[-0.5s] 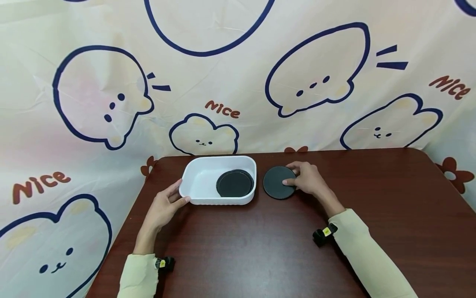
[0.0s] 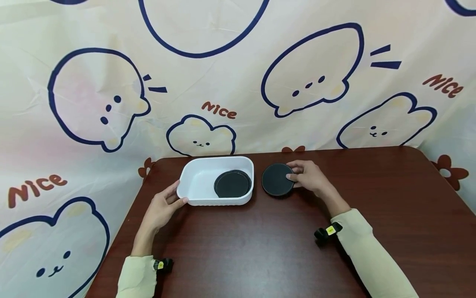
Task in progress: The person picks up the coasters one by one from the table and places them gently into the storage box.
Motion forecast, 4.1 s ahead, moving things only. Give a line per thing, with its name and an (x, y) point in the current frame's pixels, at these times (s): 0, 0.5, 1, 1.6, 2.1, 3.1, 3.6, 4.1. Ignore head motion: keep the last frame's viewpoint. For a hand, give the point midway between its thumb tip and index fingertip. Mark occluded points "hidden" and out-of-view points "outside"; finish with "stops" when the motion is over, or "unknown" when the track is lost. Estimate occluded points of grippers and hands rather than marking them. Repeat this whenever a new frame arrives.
round black coaster: (278, 180) (281, 173) (285, 169) (282, 168) (273, 169) (242, 173) (231, 175) (230, 177)
right hand: (282, 170) (289, 166) (292, 164) (290, 162) (281, 162) (250, 165) (239, 166) (236, 168)

